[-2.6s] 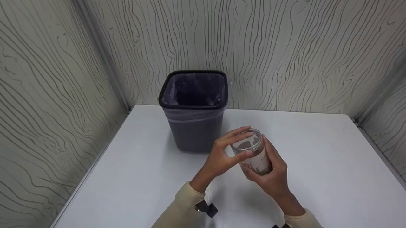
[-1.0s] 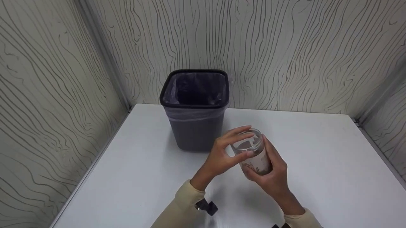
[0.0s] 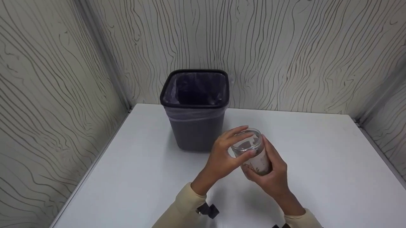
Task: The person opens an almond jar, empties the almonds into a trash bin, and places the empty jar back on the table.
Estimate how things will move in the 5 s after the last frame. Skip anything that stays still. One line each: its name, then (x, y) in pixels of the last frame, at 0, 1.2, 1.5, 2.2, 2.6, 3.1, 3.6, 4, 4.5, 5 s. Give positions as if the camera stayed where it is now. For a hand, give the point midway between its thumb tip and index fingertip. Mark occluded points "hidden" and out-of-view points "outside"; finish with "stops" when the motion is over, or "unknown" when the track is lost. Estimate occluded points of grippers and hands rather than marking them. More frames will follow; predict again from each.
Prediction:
clear almond jar with white label: (253, 155) (252, 155) (253, 154) (256, 156) (258, 157) (259, 159) (261, 159) stops
clear round plastic lid: (246, 139) (245, 139) (246, 138) (238, 137) (234, 138) (234, 143) (234, 150) (232, 152) (231, 155) (231, 157)
left hand: (259, 148) (258, 146) (258, 145) (250, 141) (245, 140) (241, 144) (238, 148) (237, 150) (235, 151) (234, 153)
right hand: (259, 157) (257, 157) (258, 156) (261, 159) (264, 161) (266, 162) (268, 162) (268, 163) stops

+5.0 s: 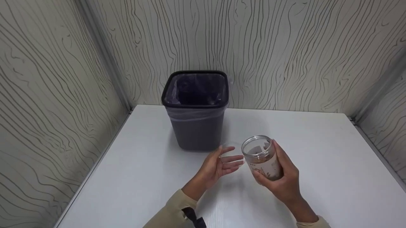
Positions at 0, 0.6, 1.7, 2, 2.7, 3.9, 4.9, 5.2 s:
clear round plastic lid: (231, 155) (230, 158) (228, 168) (229, 171) (229, 175) stops
left hand: (234, 152) (232, 155) (230, 164) (230, 167) (231, 172) (227, 173) (223, 170) (223, 171)

